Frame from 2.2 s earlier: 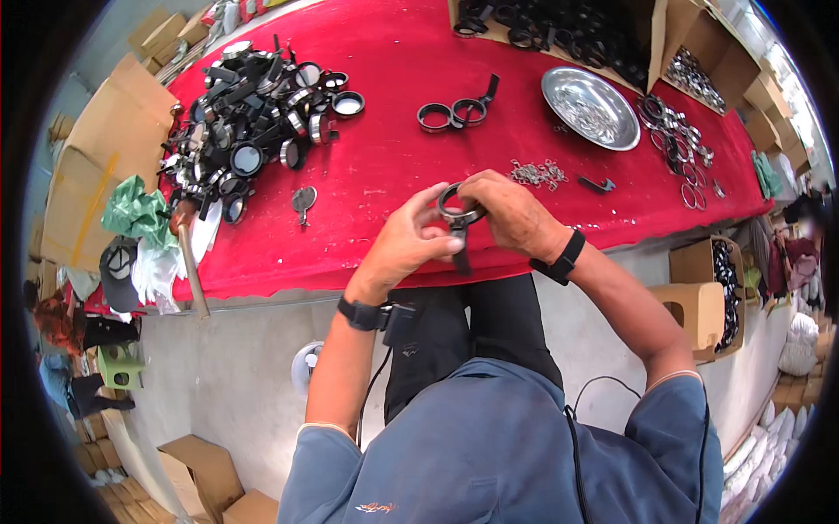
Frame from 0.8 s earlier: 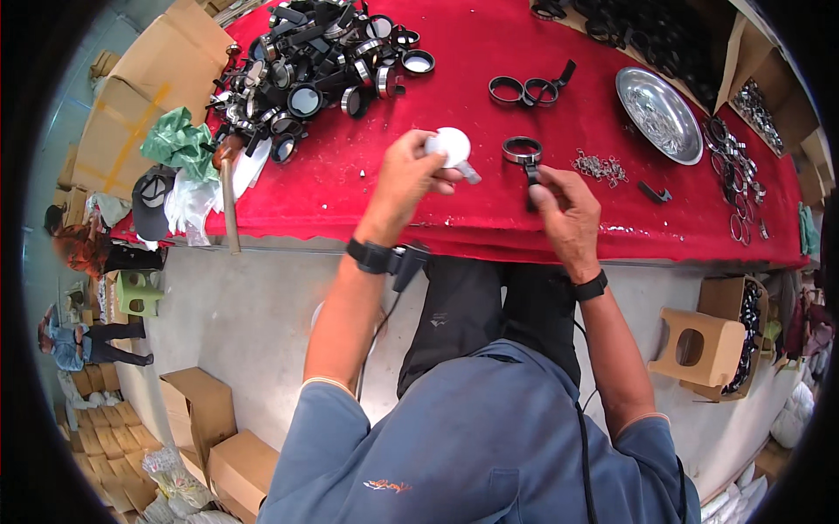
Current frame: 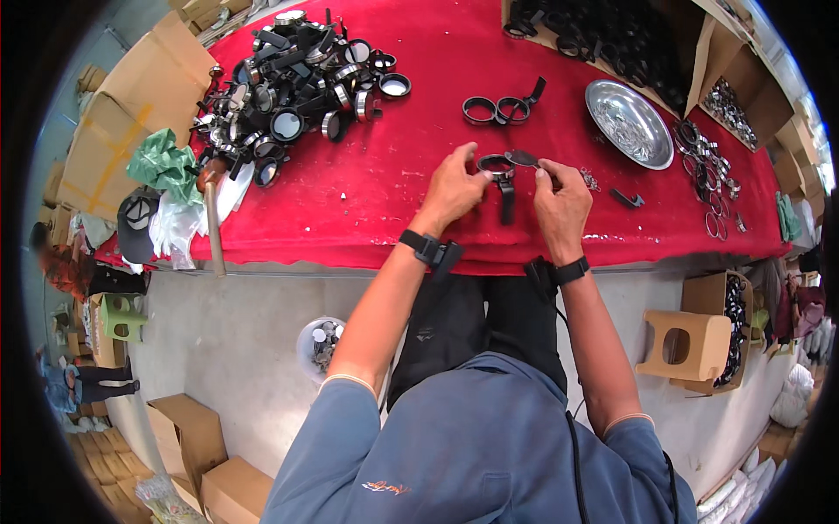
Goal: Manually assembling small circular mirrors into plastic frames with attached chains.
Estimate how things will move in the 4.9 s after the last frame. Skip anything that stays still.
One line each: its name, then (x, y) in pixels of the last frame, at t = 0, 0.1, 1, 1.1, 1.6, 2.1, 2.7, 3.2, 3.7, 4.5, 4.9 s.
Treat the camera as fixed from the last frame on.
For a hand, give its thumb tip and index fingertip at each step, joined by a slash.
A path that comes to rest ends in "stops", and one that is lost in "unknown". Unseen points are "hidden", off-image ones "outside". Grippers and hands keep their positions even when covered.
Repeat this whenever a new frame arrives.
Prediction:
black ring frame with handle and metal band: (498, 172) (500, 171) (499, 175) (501, 176) (500, 177) (514, 183) (517, 193) (515, 190) (494, 176) stops
round mirror disc with tab: (520, 159) (508, 157) (502, 166) (502, 166) (502, 168) (513, 174) (520, 187) (517, 179) (497, 158) stops
left hand: (486, 171)/(470, 144) (500, 178)/(486, 153) (508, 181)/(490, 153) (508, 181)/(490, 153) (505, 183)/(494, 158) (506, 194)/(507, 165) (504, 193)/(500, 169) (500, 184)/(493, 167) (500, 209)/(500, 160) (494, 210)/(495, 165) (494, 211)/(494, 165)
right hand: (543, 174)/(543, 164) (532, 166)/(532, 158) (521, 176)/(522, 170) (521, 178)/(522, 171) (518, 182)/(517, 176) (534, 170)/(524, 172) (530, 194)/(530, 176) (525, 187)/(523, 175) (498, 155)/(499, 159) (582, 194)/(591, 198) (586, 199)/(589, 196)

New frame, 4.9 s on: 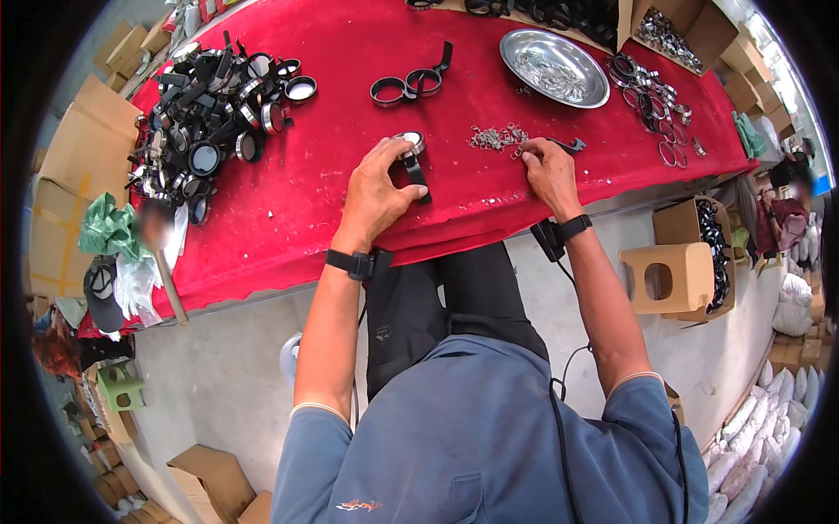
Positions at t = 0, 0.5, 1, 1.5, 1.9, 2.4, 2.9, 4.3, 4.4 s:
left hand: (422, 191)/(411, 143) (420, 189)/(408, 143) (421, 189)/(409, 145) (420, 188)/(408, 143) (423, 187)/(409, 142) (423, 187)/(409, 142) (423, 187)/(411, 142) (412, 148)/(418, 133) (412, 148)/(418, 133)
right hand: (522, 155)/(525, 152) (521, 156)/(525, 152) (528, 161)/(533, 154) (523, 132)/(524, 129) (514, 136)/(517, 136) (489, 160)/(480, 143) (486, 168)/(477, 158) (432, 147)/(426, 141) (432, 146)/(426, 141)

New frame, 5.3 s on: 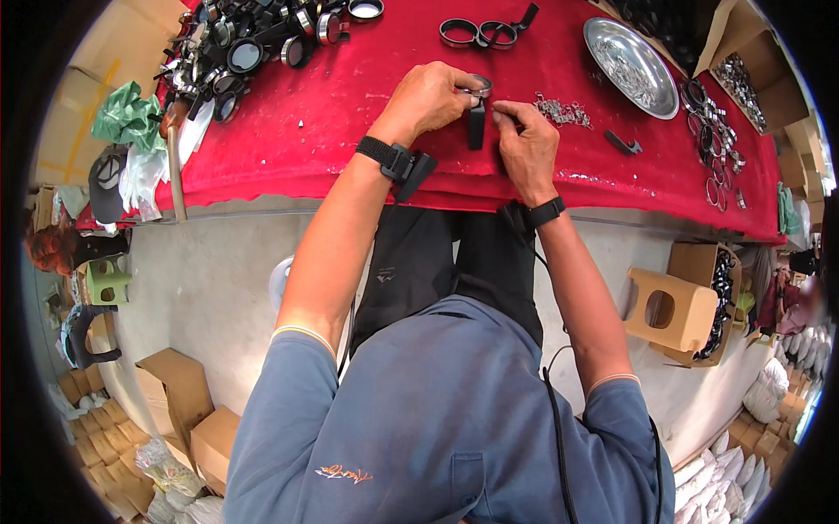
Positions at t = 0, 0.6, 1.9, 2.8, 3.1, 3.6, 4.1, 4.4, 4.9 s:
small metal pin: hidden hidden hidden hidden hidden hidden (507, 104) (488, 105) (473, 99)
left hand: (474, 99)/(477, 85) (473, 98)/(479, 87) (469, 95)/(482, 84) (482, 108)/(483, 105) (492, 104)/(492, 102) (482, 105)/(483, 100) (459, 95)/(472, 84) stops
right hand: (498, 114)/(498, 105) (489, 97)/(484, 91) (516, 100)/(514, 86) (640, 91)/(642, 91) (650, 91)/(654, 90) (650, 71)/(654, 64) (513, 98)/(507, 98) (495, 98)/(488, 105) (481, 94)/(474, 104)

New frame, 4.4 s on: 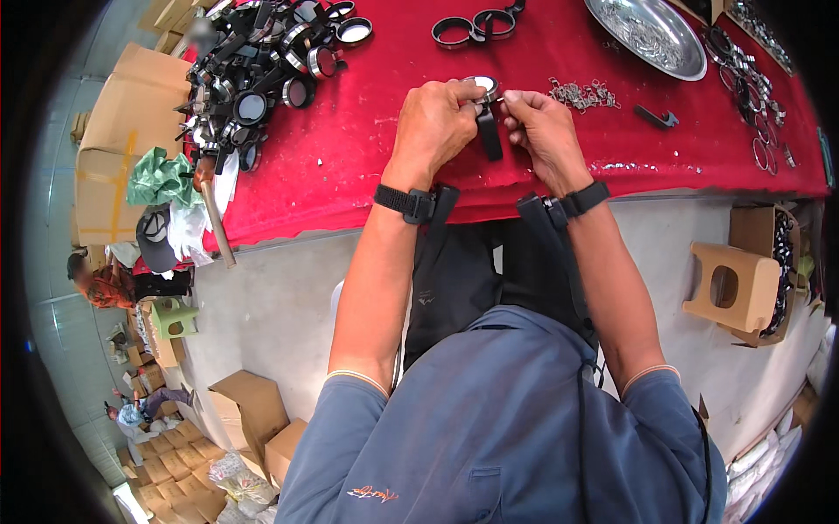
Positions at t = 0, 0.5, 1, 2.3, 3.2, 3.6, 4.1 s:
small black hook-shaped tool: (655, 118) (655, 118) (655, 118) (655, 118) (655, 118) (655, 118) (590, 98)
left hand: (469, 103)/(478, 85) (464, 101)/(473, 82) (469, 98)/(478, 79) (500, 100)/(496, 90) (501, 102)/(502, 95) (468, 99)/(479, 81) (469, 100)/(478, 80)
right hand: (505, 91)/(501, 99) (489, 90)/(486, 102) (490, 91)/(491, 96) (510, 101)/(506, 81) (586, 90)/(581, 74) (682, 106)/(683, 93) (596, 102)/(599, 96)

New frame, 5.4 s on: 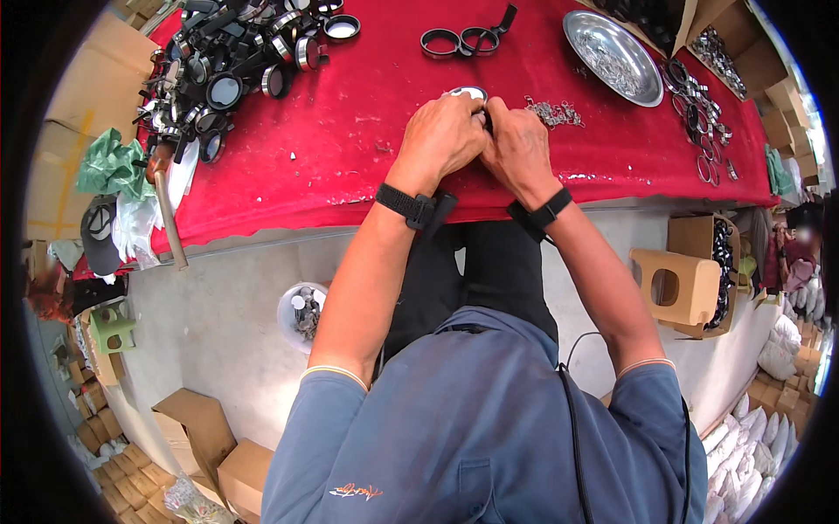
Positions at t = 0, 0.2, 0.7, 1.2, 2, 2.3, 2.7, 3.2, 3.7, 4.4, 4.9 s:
black ring frame with handle and metal band: (472, 102) (479, 114) (495, 106) (403, 97) hidden hidden hidden hidden hidden hidden hidden
round mirror disc with tab: (468, 94) (474, 97) (484, 96) (397, 87) hidden hidden hidden hidden hidden hidden hidden
small black hook-shaped tool: (489, 121) (500, 130) hidden hidden hidden hidden hidden hidden (629, 133) stops
black ring frame with handle and metal band: (440, 43) (440, 43) (440, 43) (440, 43) (440, 43) (440, 43) (440, 43) (430, 70) (451, 160) (473, 105) (473, 105)
left hand: (478, 113)/(476, 107) (478, 122)/(478, 106) (512, 138)/(489, 96) (427, 136)/(383, 91) outside outside (431, 28)/outside (419, 78)/(404, 79) (448, 113)/(449, 136) (267, 207)/(260, 194) (301, 327)/(294, 326)
right hand: (485, 124)/(490, 117) (510, 135)/(511, 124) (621, 119)/(624, 106) (617, 115)/(622, 106) (614, 117)/(617, 109) (613, 124)/(615, 112) (612, 128)/(615, 118) (610, 124)/(614, 113) (479, 189)/(483, 155) (509, 132)/(521, 120) (324, 211)/(300, 178)

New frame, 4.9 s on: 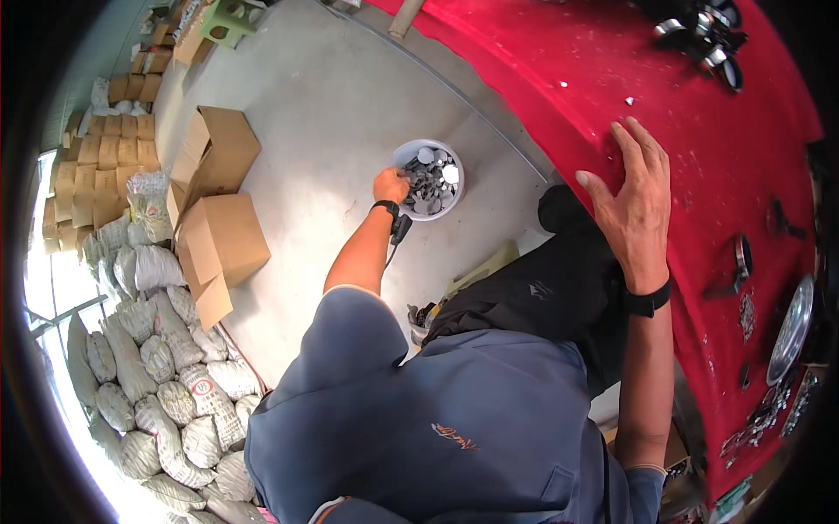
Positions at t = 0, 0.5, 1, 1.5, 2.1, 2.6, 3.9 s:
round mirror disc with tab: hidden hidden hidden hidden hidden (556, 41) (717, 158)
round mirror disc with tab: hidden hidden hidden (388, 165) (620, 102) (565, 58) (734, 272)
left hand: (412, 178)/(407, 171) (454, 183)/(450, 176) (448, 181)/(443, 177) (390, 162)/(388, 166) (634, 95)/(608, 89) (571, 37)/(561, 31) (736, 252)/(733, 244)
right hand: (601, 173)/(625, 133) (595, 174)/(620, 125) (593, 174)/(616, 123) (588, 176)/(614, 139) (694, 336)/(705, 337) (702, 325)/(712, 324) (720, 303)/(735, 302)

